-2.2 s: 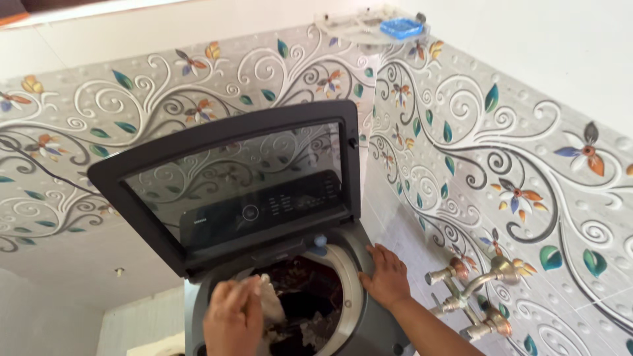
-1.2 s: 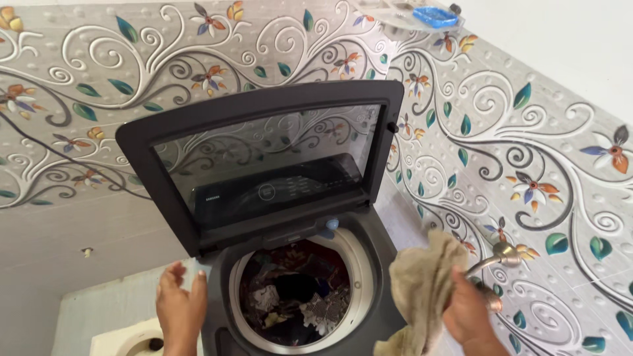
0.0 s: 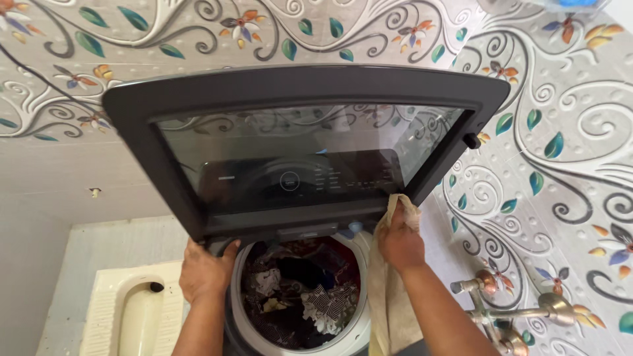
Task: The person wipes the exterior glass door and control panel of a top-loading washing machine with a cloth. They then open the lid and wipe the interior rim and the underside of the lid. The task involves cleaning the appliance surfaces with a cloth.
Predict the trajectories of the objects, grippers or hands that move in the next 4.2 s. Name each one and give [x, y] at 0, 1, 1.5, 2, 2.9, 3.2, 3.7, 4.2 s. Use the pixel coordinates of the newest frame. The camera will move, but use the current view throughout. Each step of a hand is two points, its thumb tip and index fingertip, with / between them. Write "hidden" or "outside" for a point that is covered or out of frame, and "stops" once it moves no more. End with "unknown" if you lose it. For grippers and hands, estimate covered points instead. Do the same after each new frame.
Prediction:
beige cleaning cloth: [390, 282] [354, 259] [264, 225] [276, 258] [370, 241] [379, 238] [372, 238] [370, 240]
right hand: [383, 226]/[405, 199] [334, 236]/[345, 203] [257, 254]/[240, 219] [297, 252]/[278, 226] [383, 244]/[390, 213] [395, 239]/[405, 223] [384, 236]/[392, 224] [381, 236]/[379, 224]

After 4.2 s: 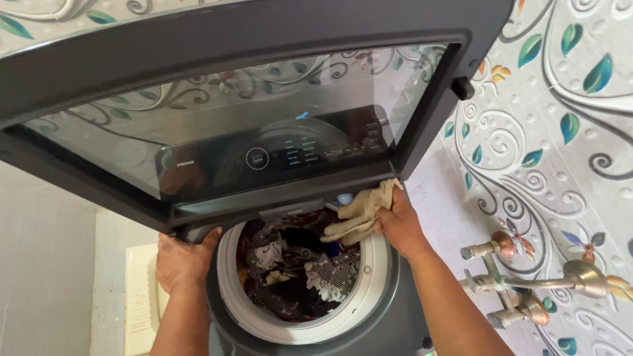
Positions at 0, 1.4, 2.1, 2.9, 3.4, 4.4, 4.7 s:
beige cleaning cloth: [363, 213] [356, 211] [284, 223] [251, 230] [256, 220] [268, 222] [290, 224]
left hand: [221, 231]/[177, 232] [219, 228]/[174, 229] [214, 232]/[168, 231] [211, 230]/[167, 230] [209, 229]/[164, 228] [212, 229]/[167, 228] [212, 228]/[169, 230]
right hand: [375, 209]/[374, 194] [372, 217]/[364, 208] [303, 225]/[289, 213] [267, 223]/[263, 218] [261, 225]/[255, 219] [273, 225]/[265, 212] [314, 211]/[305, 207]

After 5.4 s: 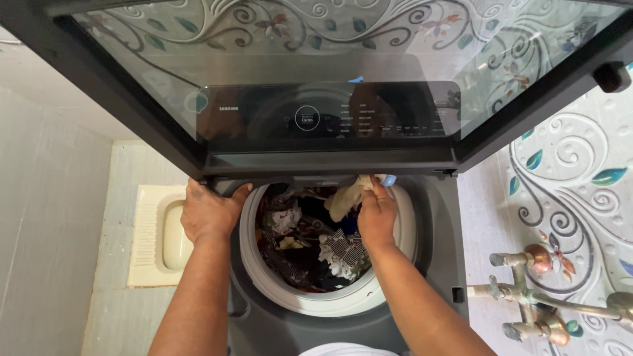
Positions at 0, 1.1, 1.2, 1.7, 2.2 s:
beige cleaning cloth: [349, 197] [363, 193] [354, 193] [347, 196] [284, 190]
right hand: [366, 189]/[366, 174] [396, 180]/[388, 178] [383, 184]/[378, 183] [360, 184]/[353, 180] [287, 188]/[279, 185]

